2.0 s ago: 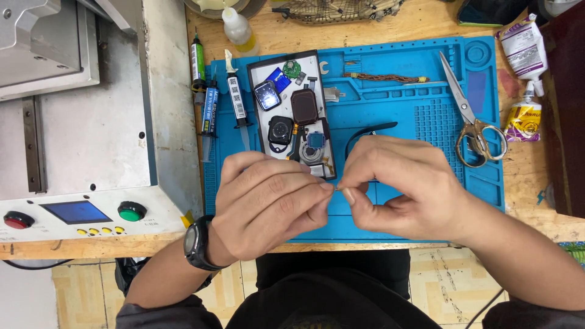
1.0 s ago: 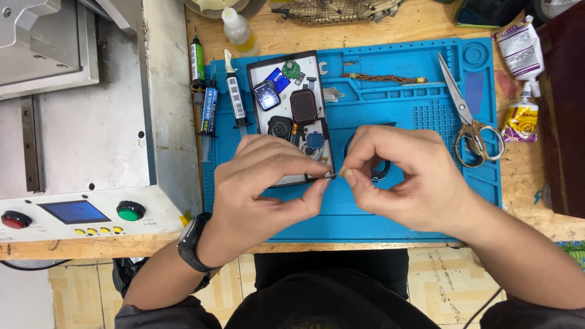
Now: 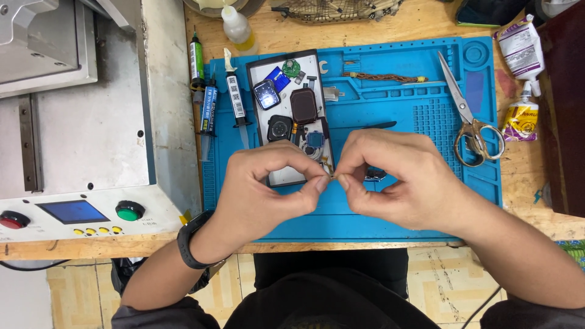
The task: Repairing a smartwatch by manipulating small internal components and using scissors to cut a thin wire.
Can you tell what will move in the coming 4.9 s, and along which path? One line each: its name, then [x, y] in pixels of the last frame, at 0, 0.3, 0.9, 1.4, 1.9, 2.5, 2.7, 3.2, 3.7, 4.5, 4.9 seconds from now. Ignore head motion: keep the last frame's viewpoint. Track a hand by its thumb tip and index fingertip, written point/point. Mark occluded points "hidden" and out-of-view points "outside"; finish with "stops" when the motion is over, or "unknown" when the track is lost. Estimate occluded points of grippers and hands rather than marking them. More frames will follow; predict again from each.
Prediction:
left hand: [326, 182]/[322, 179] [328, 182]/[327, 184] [328, 183]/[326, 180] [324, 181]/[324, 186] [326, 188]/[329, 190] [335, 185]/[328, 177] [333, 182]/[328, 175] [331, 186]/[327, 177] stops

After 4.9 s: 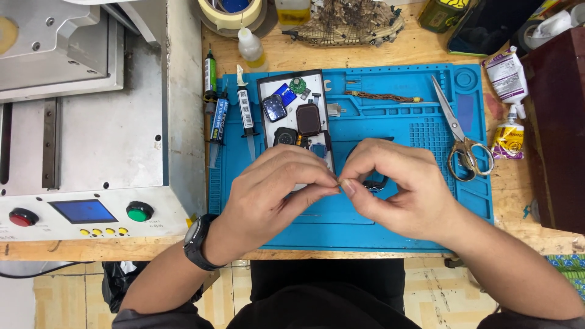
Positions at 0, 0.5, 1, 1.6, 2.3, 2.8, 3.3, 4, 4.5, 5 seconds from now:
short thin wire piece: [339, 184] [339, 183] [336, 180] [337, 190] [341, 196] [341, 201] [343, 200] [340, 190] [358, 196] [392, 213]
left hand: [332, 191]/[331, 183] [332, 190]/[333, 181] [325, 187]/[330, 177] [335, 201]/[331, 188] [330, 200]/[328, 195] [333, 208]/[332, 197] [333, 207]/[335, 197] [326, 188]/[325, 183] [332, 205]/[316, 188] [308, 217]/[301, 215]
right hand: [343, 179]/[347, 185] [341, 180]/[345, 183] [338, 182]/[340, 173] [343, 190]/[340, 185] [347, 205]/[352, 193] [350, 213]/[387, 222] [352, 207]/[385, 206] [351, 196]/[375, 164] [360, 194]/[382, 173] [395, 219]/[410, 218]

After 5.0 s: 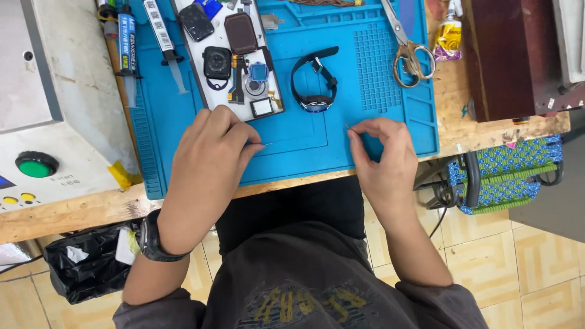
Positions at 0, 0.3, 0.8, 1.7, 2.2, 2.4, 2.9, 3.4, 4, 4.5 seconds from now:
longer thin wire piece: [269, 144] [269, 144] [266, 143] [328, 193] [327, 204] [328, 203] [320, 192] [322, 202] [339, 143] [349, 137]
left hand: [260, 143]/[251, 142] [259, 145]/[249, 143] [262, 141]/[248, 147] [334, 198]/[319, 183] [329, 210]/[334, 207] [329, 208]/[330, 206] [313, 197]/[310, 198] [329, 213]/[326, 204] [334, 152]/[346, 142] [349, 136]/[347, 130]
right hand: [350, 132]/[365, 125] [353, 137]/[372, 126] [388, 171]/[398, 170] [342, 192]/[334, 192] [333, 207]/[331, 210] [334, 207]/[329, 205] [332, 196]/[328, 199] [327, 207]/[323, 211] [375, 268]/[363, 268] [386, 160]/[381, 155]

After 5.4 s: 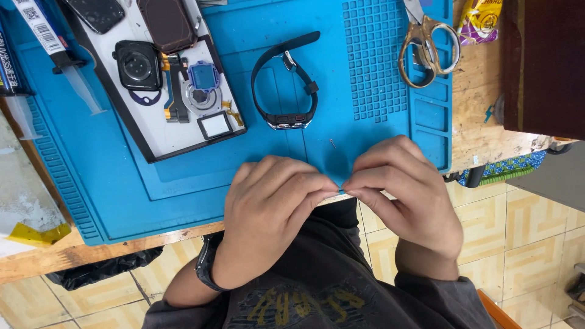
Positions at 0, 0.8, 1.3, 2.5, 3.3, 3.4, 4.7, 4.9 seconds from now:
longer thin wire piece: [342, 190] [346, 189] [346, 193] [341, 270] [337, 284] [338, 284] [332, 202] [331, 200]
left hand: [335, 190]/[329, 186] [328, 191]/[326, 188] [329, 197]/[324, 194] [332, 281]/[330, 271] [329, 297]/[328, 289] [329, 297]/[328, 289] [325, 207]/[320, 203] [326, 204]/[317, 202]
right hand: [350, 191]/[346, 186] [363, 184]/[394, 180] [366, 187]/[394, 185] [355, 267]/[351, 256] [350, 277]/[344, 267] [350, 278]/[345, 267] [338, 204]/[337, 199] [339, 203]/[336, 194]

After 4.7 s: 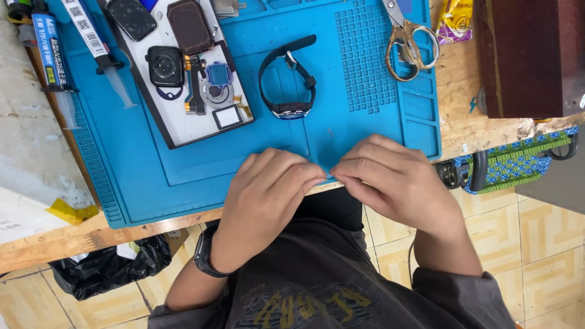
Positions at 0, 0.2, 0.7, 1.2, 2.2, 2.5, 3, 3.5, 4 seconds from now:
longer thin wire piece: [329, 176] [328, 175] [324, 169] [321, 168] [228, 249] [195, 262] [198, 186] [198, 198] [196, 198]
left hand: [323, 179]/[319, 177] [324, 176]/[316, 177] [313, 172]/[311, 169] [311, 172]/[309, 168] [217, 255]/[215, 254] [183, 275]/[184, 270] outside unknown
right hand: [335, 179]/[334, 174] [335, 178]/[333, 171] [348, 164]/[344, 159] [345, 164]/[346, 159] [240, 244]/[235, 245] [203, 256]/[208, 251] [211, 188]/[206, 184] [214, 200]/[205, 196] [213, 201]/[204, 197]

